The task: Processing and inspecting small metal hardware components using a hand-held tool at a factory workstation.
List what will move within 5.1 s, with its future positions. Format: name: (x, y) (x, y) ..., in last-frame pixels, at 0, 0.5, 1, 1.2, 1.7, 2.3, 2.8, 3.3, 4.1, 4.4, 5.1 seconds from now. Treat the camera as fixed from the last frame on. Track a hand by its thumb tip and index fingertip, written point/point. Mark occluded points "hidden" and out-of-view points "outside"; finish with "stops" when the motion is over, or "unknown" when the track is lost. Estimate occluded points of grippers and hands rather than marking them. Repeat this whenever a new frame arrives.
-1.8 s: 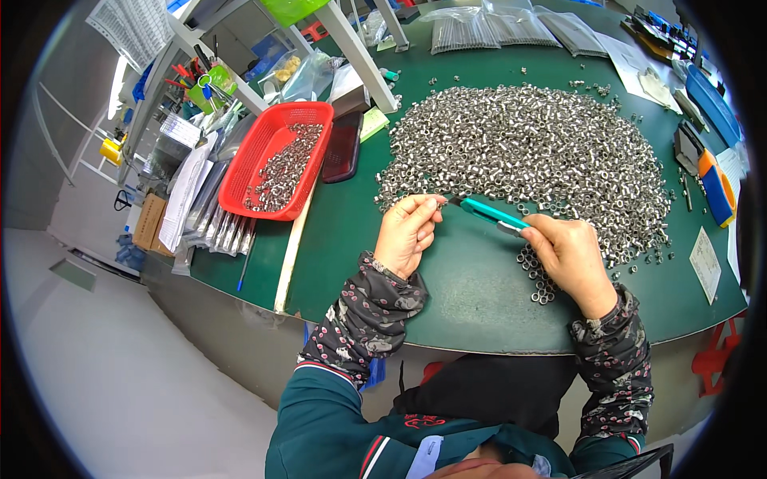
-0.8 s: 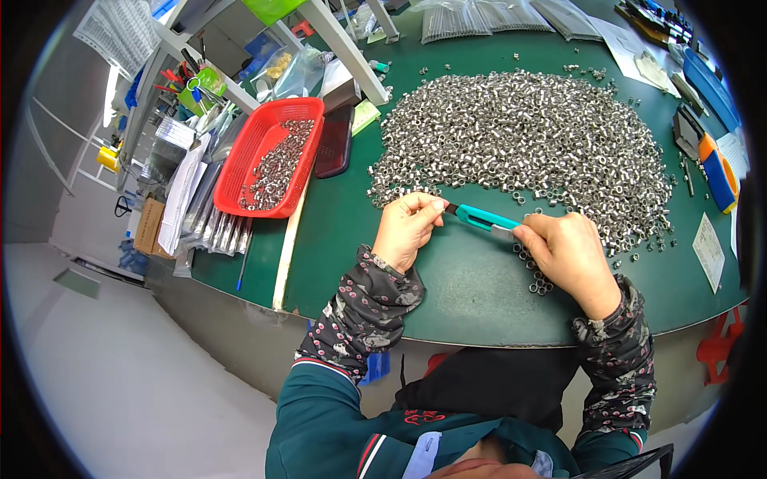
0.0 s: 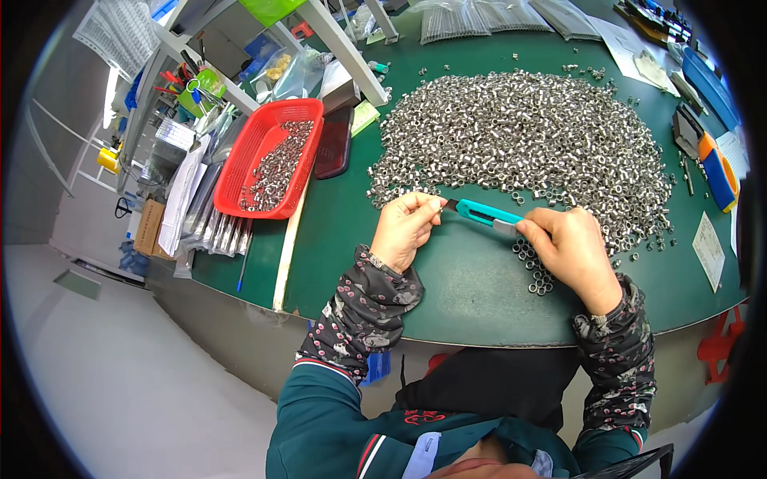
small metal ring: (441, 202) (439, 198) (430, 192) stops
left hand: (435, 202)/(442, 204) (433, 200)/(438, 200) (424, 194)/(433, 185) (423, 193)/(431, 186) (424, 192)/(431, 189) stops
right hand: (522, 227)/(533, 235) (520, 225)/(533, 234) (522, 218)/(530, 226) (521, 221)/(528, 222) (519, 227)/(526, 218) (516, 229)/(526, 220) (514, 232)/(521, 223) stops

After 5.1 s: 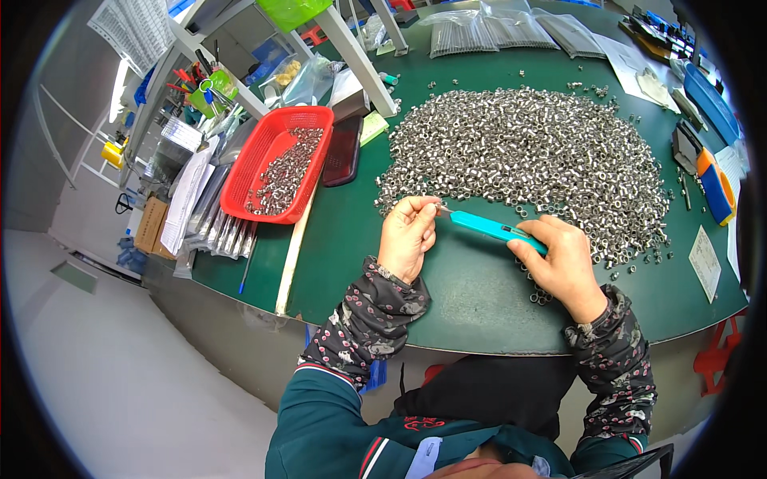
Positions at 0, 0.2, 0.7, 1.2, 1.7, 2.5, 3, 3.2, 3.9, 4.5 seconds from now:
teal utility knife: (494, 229) (496, 226) (507, 207) (505, 212) (498, 224) (504, 211) (493, 228) stops
right hand: (513, 246)/(522, 233) (517, 244)/(527, 229) (526, 230)/(537, 214) (524, 232)/(536, 216) (518, 242)/(530, 225) (523, 233)/(533, 216) (513, 246)/(522, 230) stops

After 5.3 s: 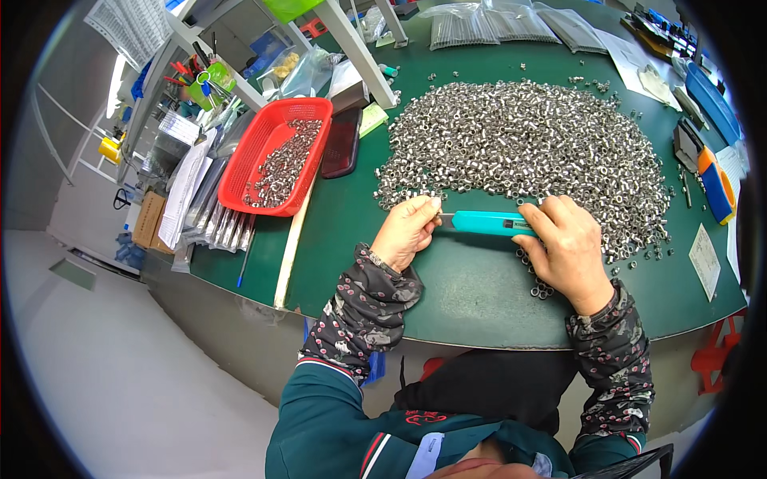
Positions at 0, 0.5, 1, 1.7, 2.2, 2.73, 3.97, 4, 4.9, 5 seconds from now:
teal utility knife: (493, 223) (499, 221) (502, 206) (495, 222) (495, 217) (508, 201) (518, 196) (516, 198) (499, 222) (501, 212)
small metal ring: (439, 210) (448, 219) (442, 204) (435, 201) (438, 201) (431, 196) (444, 200) (441, 201) stops
left hand: (432, 200)/(436, 214) (444, 210)/(444, 225) (434, 199)/(440, 205) (427, 200)/(434, 197) (430, 199)/(439, 199) (420, 191)/(433, 202) (439, 199)/(443, 196) (432, 198)/(436, 195) (427, 197)/(439, 200) (426, 195)/(440, 202)
right hand: (524, 240)/(530, 215) (538, 229)/(532, 206) (543, 217)/(543, 195) (517, 237)/(521, 224) (522, 234)/(531, 214) (542, 219)/(545, 199) (540, 218)/(549, 197) (538, 221)/(547, 199) (517, 240)/(523, 224) (520, 234)/(526, 217)

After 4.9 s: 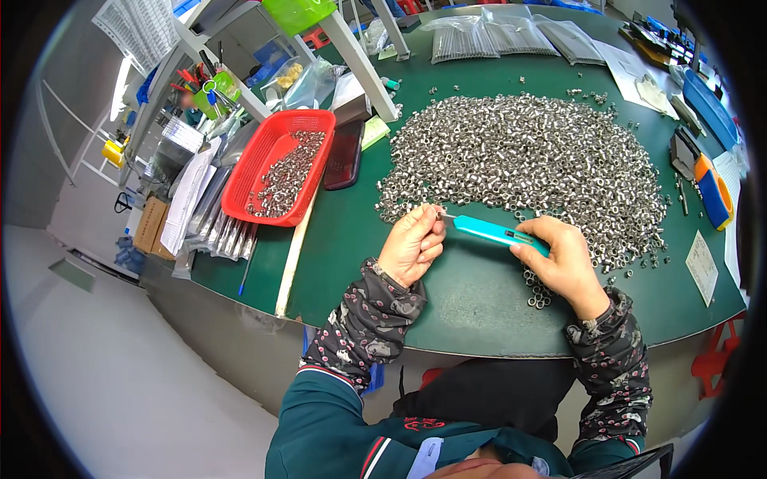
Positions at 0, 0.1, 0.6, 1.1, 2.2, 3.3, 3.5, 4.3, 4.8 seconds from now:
teal utility knife: (497, 234) (500, 224) (501, 229) (495, 235) (499, 229) (496, 235) (496, 234) (495, 233) (523, 196)
right hand: (515, 252)/(520, 236) (518, 246)/(524, 229) (520, 245)/(525, 228) (515, 252)/(520, 236) (518, 248)/(525, 230) (515, 252)/(519, 240) (517, 249)/(522, 235) (515, 248)/(522, 232) (537, 220)/(544, 206)

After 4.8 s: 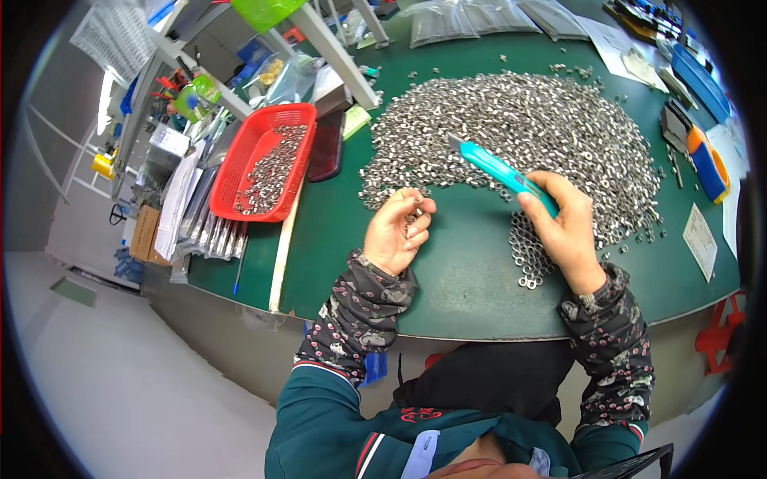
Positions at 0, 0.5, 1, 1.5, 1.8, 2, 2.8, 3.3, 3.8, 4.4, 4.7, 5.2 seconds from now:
teal utility knife: (505, 175) (520, 156) (506, 173) (483, 210) (482, 214) (481, 215) (479, 215) (480, 217) (484, 218) (486, 217) (485, 206) (482, 216)
small metal ring: hidden hidden (468, 196) (422, 194) (423, 197) (423, 200) (424, 204) (428, 211) (436, 226) (440, 225) (424, 200) (423, 200)
left hand: (407, 197)/(417, 197) (499, 216)/(503, 202) (461, 197)/(464, 195) (412, 194)/(421, 191) (414, 193)/(422, 192) (412, 196)/(425, 195) (413, 193)/(423, 202) (419, 201)/(420, 213) (434, 215)/(428, 227) (439, 220)/(435, 233) (416, 201)/(422, 198) (415, 200)/(421, 195)
right hand: (522, 198)/(528, 183) (532, 183)/(540, 169) (524, 195)/(530, 180) (503, 227)/(508, 210) (502, 230)/(508, 214) (501, 231)/(506, 217) (504, 231)/(509, 205) (511, 228)/(515, 205) (520, 224)/(517, 198) (529, 221)/(516, 202) (514, 221)/(521, 197) (502, 228)/(505, 218)

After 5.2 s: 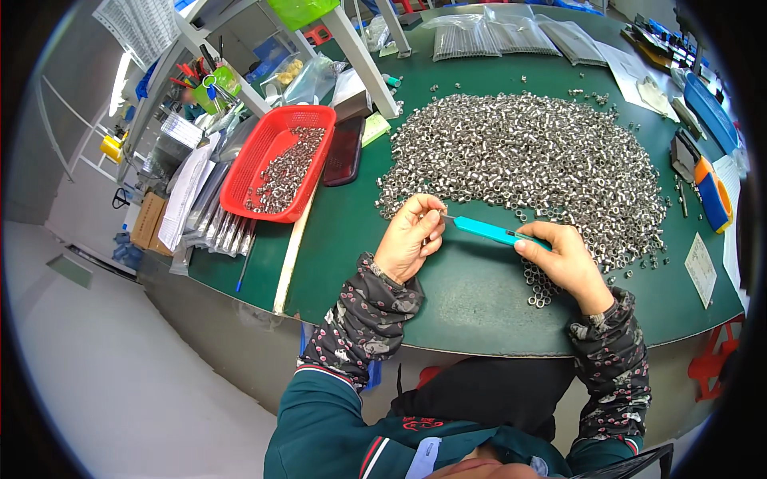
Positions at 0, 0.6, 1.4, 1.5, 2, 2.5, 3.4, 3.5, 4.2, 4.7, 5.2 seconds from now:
teal utility knife: (497, 234) (496, 230) (511, 227) (510, 226) (504, 229) (500, 234) (498, 230) (497, 233) (524, 193) (549, 169) (586, 139)
small metal ring: (441, 213) (440, 215) (436, 209) (436, 209) (439, 210) (443, 213) (439, 211) (439, 212) (419, 207) hidden hidden
left hand: (433, 213)/(439, 208) (435, 209)/(442, 209) (428, 208)/(436, 204) (427, 208)/(435, 204) (433, 211)/(440, 206) (436, 214)/(437, 207) (433, 212)/(432, 209) (433, 212)/(432, 209) (409, 201)/(419, 200) (260, 155)/(259, 153) (482, 274)/(501, 222)
right hand: (516, 247)/(519, 237) (519, 246)/(526, 227) (529, 246)/(539, 230) (529, 243)/(538, 227) (527, 246)/(533, 228) (518, 248)/(525, 239) (518, 246)/(529, 234) (517, 247)/(526, 237) (540, 218)/(550, 201) (560, 197)/(568, 186) (594, 176)/(591, 170)

